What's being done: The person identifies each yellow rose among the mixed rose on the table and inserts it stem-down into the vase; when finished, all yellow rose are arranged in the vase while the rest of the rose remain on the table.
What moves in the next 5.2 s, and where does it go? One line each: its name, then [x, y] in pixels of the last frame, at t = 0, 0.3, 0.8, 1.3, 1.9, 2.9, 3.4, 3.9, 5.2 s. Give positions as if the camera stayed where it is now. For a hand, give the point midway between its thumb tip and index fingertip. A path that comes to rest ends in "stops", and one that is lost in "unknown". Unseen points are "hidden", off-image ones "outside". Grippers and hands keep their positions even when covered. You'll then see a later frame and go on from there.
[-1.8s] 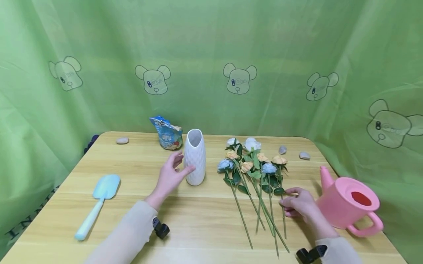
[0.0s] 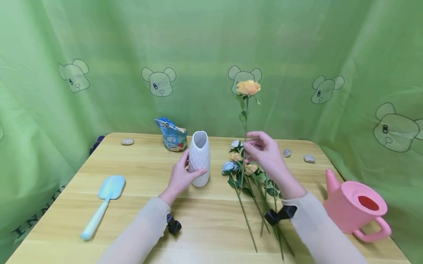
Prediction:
yellow rose: [249, 88] [235, 66] [227, 41] [201, 78] [191, 121] stops
yellow rose: [266, 160] [266, 160] [266, 160] [266, 160] [266, 160] [266, 160] [266, 160] [267, 160] [261, 138]
right hand: [255, 141] [239, 122] [224, 103] [214, 127] [223, 139] [261, 162] [278, 180] [275, 185] [274, 170]

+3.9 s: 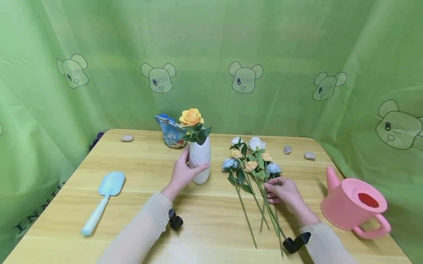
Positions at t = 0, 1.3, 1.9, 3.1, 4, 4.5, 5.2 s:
yellow rose: [267, 157] [261, 136] [250, 101] [238, 34] [210, 92] [213, 101] [213, 101]
right hand: [275, 182] [274, 168] [256, 138] [229, 85] [216, 125] [225, 136] [247, 154]

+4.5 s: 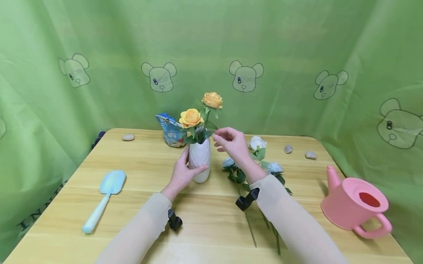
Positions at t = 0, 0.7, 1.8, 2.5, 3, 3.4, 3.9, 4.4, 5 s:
yellow rose: hidden hidden [252, 165] [259, 147] [266, 116] [281, 92] [271, 85] [213, 113] [202, 128]
right hand: [224, 135] [247, 153] [271, 182] [274, 169] [266, 146] [263, 123] [249, 113] [218, 131] [227, 152]

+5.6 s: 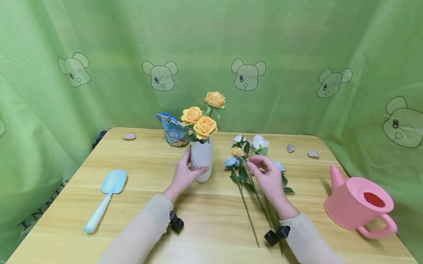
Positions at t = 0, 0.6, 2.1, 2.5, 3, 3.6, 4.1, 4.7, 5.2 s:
yellow rose: [238, 152] [238, 152] [253, 131] [267, 114] [279, 97] [311, 72] [276, 78] [248, 89] [250, 87]
right hand: [258, 161] [263, 170] [264, 160] [267, 147] [268, 131] [271, 103] [249, 108] [234, 119] [235, 117]

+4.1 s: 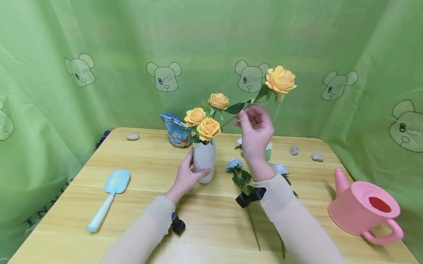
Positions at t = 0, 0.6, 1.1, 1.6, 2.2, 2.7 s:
yellow rose: [280, 80] [252, 91] [253, 89] [249, 88] [236, 88] [233, 88]
right hand: [253, 110] [237, 120] [238, 118] [236, 119] [232, 120] [233, 124]

